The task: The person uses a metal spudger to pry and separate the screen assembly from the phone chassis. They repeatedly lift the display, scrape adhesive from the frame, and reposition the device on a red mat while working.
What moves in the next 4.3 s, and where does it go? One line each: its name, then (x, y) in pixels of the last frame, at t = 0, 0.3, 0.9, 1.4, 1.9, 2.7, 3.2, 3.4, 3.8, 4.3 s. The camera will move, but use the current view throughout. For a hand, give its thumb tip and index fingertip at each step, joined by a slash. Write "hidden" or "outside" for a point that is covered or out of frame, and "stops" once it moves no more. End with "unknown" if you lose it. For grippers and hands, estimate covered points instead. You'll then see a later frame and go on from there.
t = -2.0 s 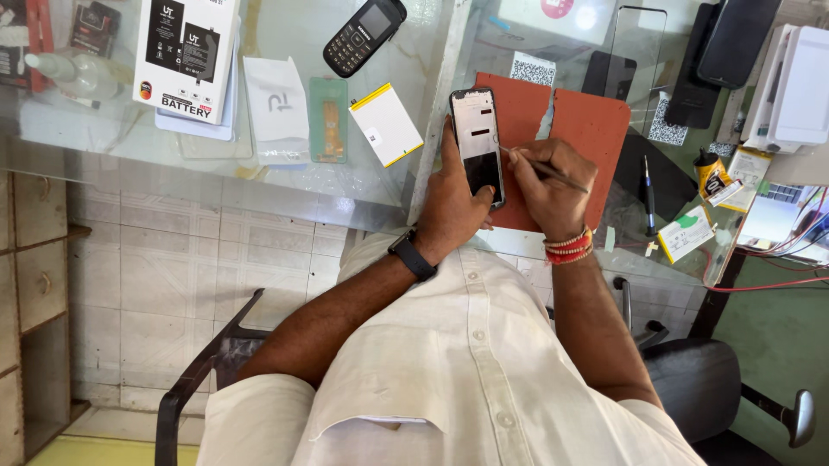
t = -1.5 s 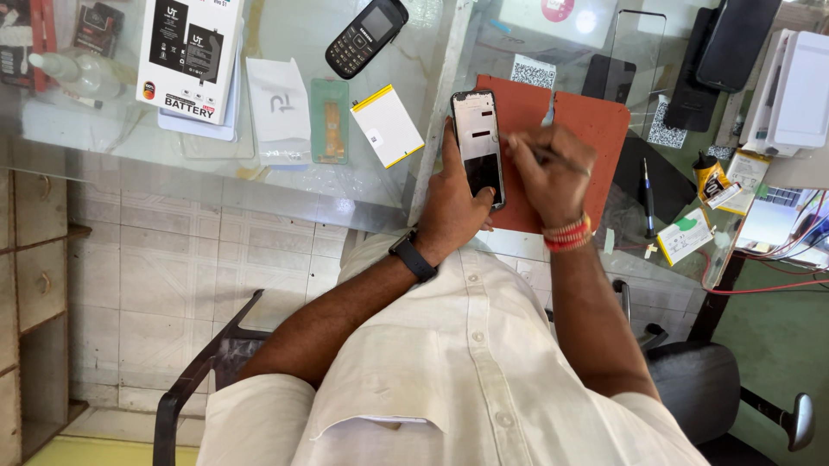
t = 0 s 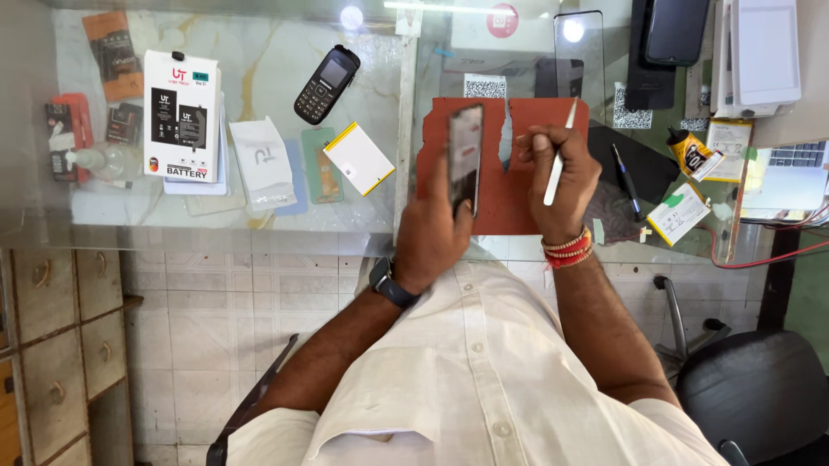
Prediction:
metal tweezers (prying tool): (560, 154) (505, 190) (545, 157) (504, 141) stops
bunch of banknotes: hidden hidden outside outside outside (502, 167) (492, 192) (504, 184) (555, 179) (593, 227)
left hand: (465, 204)/(439, 144) (460, 201)/(426, 147) (459, 194)/(432, 141) (459, 185)/(433, 160) (445, 190)/(414, 180) (487, 165)/(489, 130) (491, 187)/(493, 175) (495, 178)/(491, 178) (527, 170)/(530, 173) (567, 196)/(571, 193)
right hand: (538, 135)/(531, 129) (491, 190)/(481, 174) (526, 175)/(516, 159) (508, 149)/(527, 143) (566, 29)/outside (506, 192)/(523, 163) (512, 169)/(509, 169) (518, 183)/(535, 159) (580, 185)/(576, 179) (619, 219)/(622, 208)

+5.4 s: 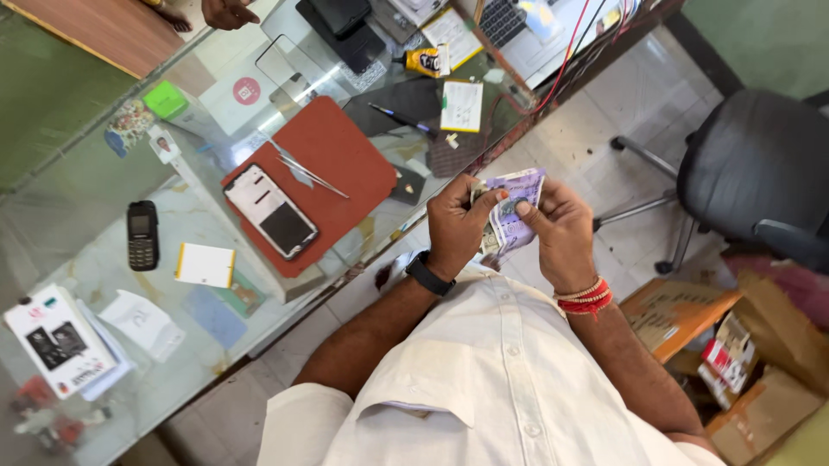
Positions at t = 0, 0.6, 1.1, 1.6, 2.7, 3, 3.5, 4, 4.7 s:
bunch of banknotes: (510, 211) (487, 207) (555, 259) (532, 306) (555, 281) (556, 266) (557, 241) (460, 201) (481, 214)
left hand: (504, 191)/(489, 201) (446, 168)/(446, 170) (223, 176)/(239, 180) (316, 146)/(322, 135) (372, 67)/(436, 52) (428, 59)/(470, 69) (484, 174)/(469, 185) (436, 214)/(438, 205) (457, 200)/(478, 192)
right hand: (521, 206)/(521, 191) (496, 192)/(502, 190) (560, 236)/(571, 241) (528, 297)/(538, 306) (541, 275)/(551, 275) (546, 259)/(563, 261) (555, 222)/(562, 228) (466, 188)/(463, 185) (523, 199)/(497, 193)

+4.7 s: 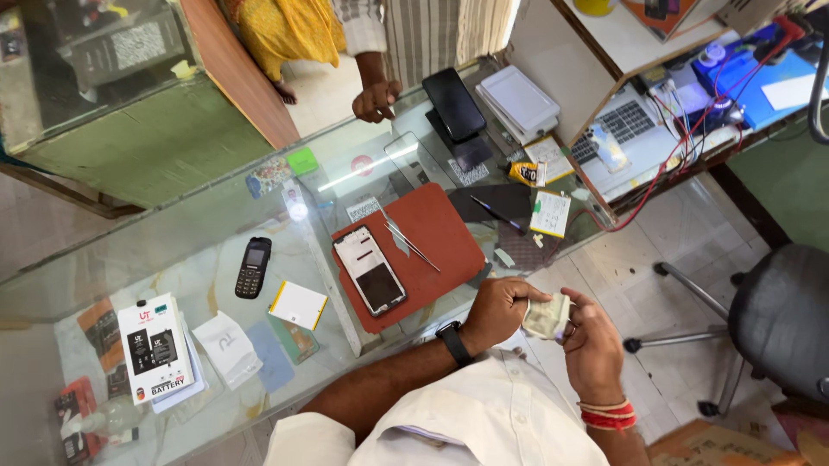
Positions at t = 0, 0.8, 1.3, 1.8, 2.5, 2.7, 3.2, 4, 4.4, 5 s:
metal tweezers (prying tool): (412, 247) (412, 247) (412, 247) (412, 247) (412, 247) (412, 247) (424, 239) (435, 229) (396, 262) (446, 219)
bunch of banknotes: (548, 317) (623, 315) (529, 287) hidden hidden hidden hidden hidden hidden hidden
left hand: (525, 299)/(547, 296) (528, 312)/(530, 301) (393, 294)/(394, 286) (326, 350)/(319, 342) (353, 378)/(351, 381) (374, 359)/(357, 353) (349, 358)/(328, 339) (369, 266)/(336, 248) (378, 290)/(351, 278) (388, 281)/(373, 273)
right hand: (588, 311)/(562, 301) (629, 311)/(623, 307) (532, 266)/(523, 262) (472, 223)/(475, 220) (508, 337)/(514, 338) (478, 293)/(495, 295) (460, 243)/(462, 241) (442, 237)/(444, 235) (408, 276)/(411, 281) (458, 227)/(457, 225)

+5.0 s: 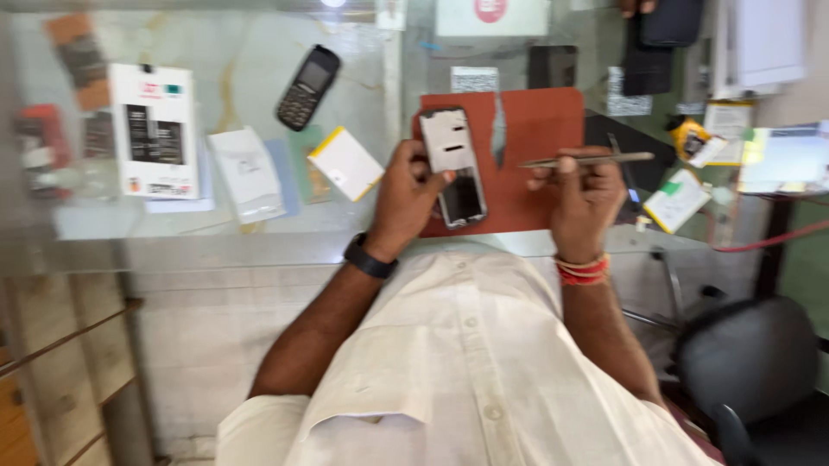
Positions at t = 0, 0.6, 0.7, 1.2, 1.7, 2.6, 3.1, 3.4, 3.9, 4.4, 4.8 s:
smartphone chassis: (453, 168) (453, 137) (444, 134) (418, 148) (428, 148) (426, 144) (452, 138) (469, 130) (450, 152) (437, 151) (440, 152)
metal tweezers (prying tool): (586, 160) (521, 192) (516, 200) hidden hidden (466, 270) (512, 232) (537, 211) (575, 178) (520, 221) (518, 229)
left hand: (449, 172)/(434, 153) (433, 146)/(437, 116) (434, 145)/(439, 108) (368, 131)/(459, 106) (385, 122)/(474, 103) (382, 119)/(471, 96) (450, 132)/(456, 114) (488, 180)/(488, 163) (465, 192)/(447, 154) (459, 185)/(439, 157) (460, 187)/(440, 153)
right hand: (569, 159)/(567, 155) (489, 203)/(482, 181) (473, 209)/(476, 180) (455, 219)/(454, 200) (465, 212)/(474, 187) (452, 218)/(459, 194) (483, 191)/(495, 189) (513, 181)/(512, 183) (554, 181)/(545, 179) (501, 211)/(509, 206) (495, 209)/(499, 202)

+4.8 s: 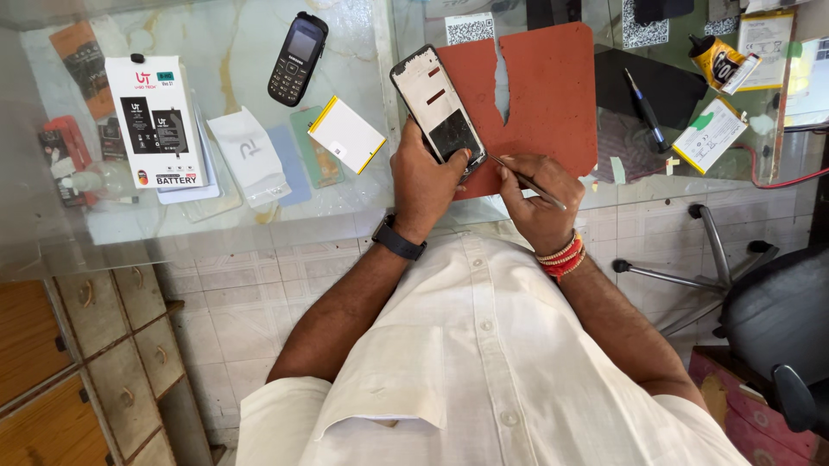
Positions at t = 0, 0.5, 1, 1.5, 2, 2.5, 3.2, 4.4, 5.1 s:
smartphone chassis: (439, 111) (441, 112) (446, 108) (445, 109) (374, 103) (358, 104) (434, 100) (444, 100) (453, 114)
left hand: (466, 150)/(442, 116) (465, 142)/(444, 118) (470, 142)/(444, 114) (467, 142)/(444, 117) (414, 148)/(382, 113) (407, 158)/(378, 113) (458, 132)/(440, 112) (467, 132)/(449, 112) (478, 119)/(478, 90)
right hand: (505, 169)/(508, 161) (502, 171)/(506, 168) (501, 171)/(507, 172) (498, 169)/(501, 167) (828, 267)/(719, 235) outside/(824, 336) (507, 163)/(508, 152) (497, 152)/(502, 149) (475, 156)/(482, 157)

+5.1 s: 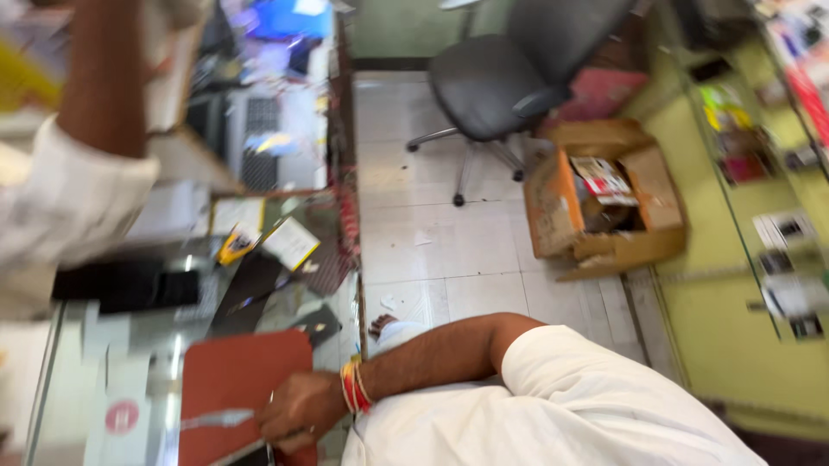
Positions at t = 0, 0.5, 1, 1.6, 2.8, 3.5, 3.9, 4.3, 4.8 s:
smartphone chassis: (246, 457) (250, 451) (255, 444) (222, 462) (230, 451) (262, 437) (262, 434) (266, 428) (266, 428)
metal tweezers (prying tool): hidden hidden hidden hidden (273, 414) (269, 416) (251, 417) (251, 419) (261, 419)
right hand: (278, 447)/(280, 439) (280, 442)/(266, 438) (275, 447)/(275, 441) (286, 424)/(287, 421) (248, 429)/(245, 431) (247, 430)/(244, 431) (229, 433)/(223, 434) stops

